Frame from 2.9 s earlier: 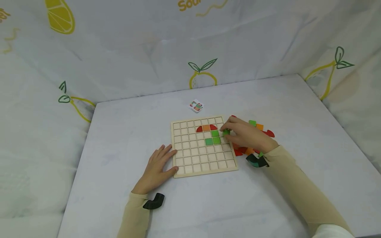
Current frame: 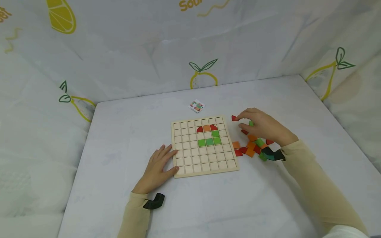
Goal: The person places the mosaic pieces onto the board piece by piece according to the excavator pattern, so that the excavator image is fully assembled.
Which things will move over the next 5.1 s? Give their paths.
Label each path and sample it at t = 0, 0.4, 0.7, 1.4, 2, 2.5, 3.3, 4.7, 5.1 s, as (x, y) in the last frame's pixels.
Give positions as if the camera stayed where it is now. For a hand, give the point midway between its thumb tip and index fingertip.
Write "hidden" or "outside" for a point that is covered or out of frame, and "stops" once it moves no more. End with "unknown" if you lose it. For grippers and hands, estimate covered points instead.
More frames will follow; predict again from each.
green square tile: (252, 123) (252, 123) (253, 122) (251, 121) (223, 125) (204, 130) (200, 135) stops
right hand: (243, 125) (252, 124) (254, 125) (252, 124) (225, 128) (205, 134) (201, 138) (222, 128) (240, 127)

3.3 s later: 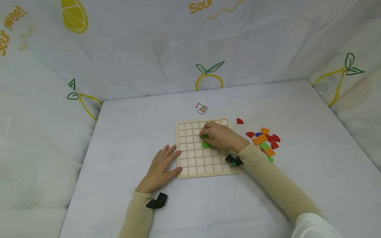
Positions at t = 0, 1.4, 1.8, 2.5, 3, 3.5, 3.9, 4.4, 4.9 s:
red quarter-circle tile: (251, 135) hidden hidden (250, 134) (246, 131) (225, 129) (213, 136) stops
right hand: (206, 140) (228, 131) (246, 130) (253, 136) (248, 135) (228, 132) (216, 138) stops

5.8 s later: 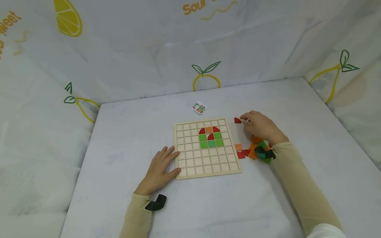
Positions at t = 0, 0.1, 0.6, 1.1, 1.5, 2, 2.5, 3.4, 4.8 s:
blue semicircle tile: (253, 132) (253, 132) (252, 131) (241, 129) (229, 133) stops
salmon-orange square tile: (239, 147) (239, 147) (239, 147) (239, 147) (239, 147) (239, 147) (239, 147) (239, 147) (238, 132)
right hand: (248, 123) (252, 125) (257, 132) (245, 130) (233, 132) (231, 133) (230, 134) (244, 123) (242, 134)

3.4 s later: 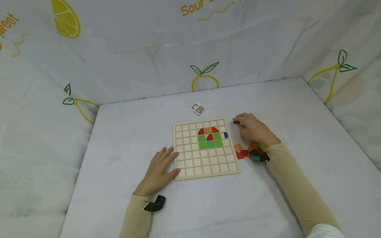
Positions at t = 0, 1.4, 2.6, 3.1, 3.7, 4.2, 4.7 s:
salmon-orange square tile: (238, 147) (237, 132) (226, 141) stops
right hand: (242, 123) (240, 134) (228, 144) (228, 144) (227, 144) (228, 140) (236, 127)

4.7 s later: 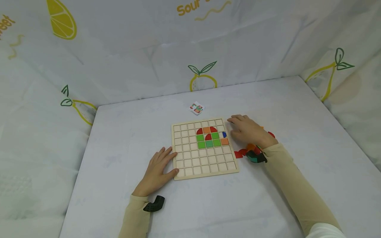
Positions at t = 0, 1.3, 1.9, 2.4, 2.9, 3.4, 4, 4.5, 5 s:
orange square tile: hidden (252, 139) (252, 139) (250, 138) (243, 134) (224, 141) (220, 148) stops
right hand: (235, 126) (259, 140) (261, 143) (257, 140) (250, 138) (230, 141) (225, 148) (223, 150) (222, 151)

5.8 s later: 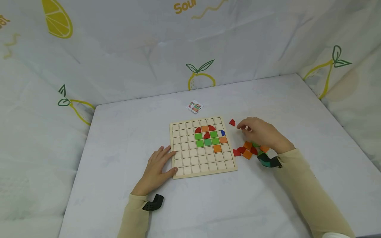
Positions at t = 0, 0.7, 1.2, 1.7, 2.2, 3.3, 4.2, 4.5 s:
orange square tile: hidden (254, 133) (236, 128) (221, 136) (211, 145) (210, 150) stops
right hand: (245, 131) (258, 136) (241, 133) (223, 139) (213, 147) (211, 152) (236, 129) (244, 126)

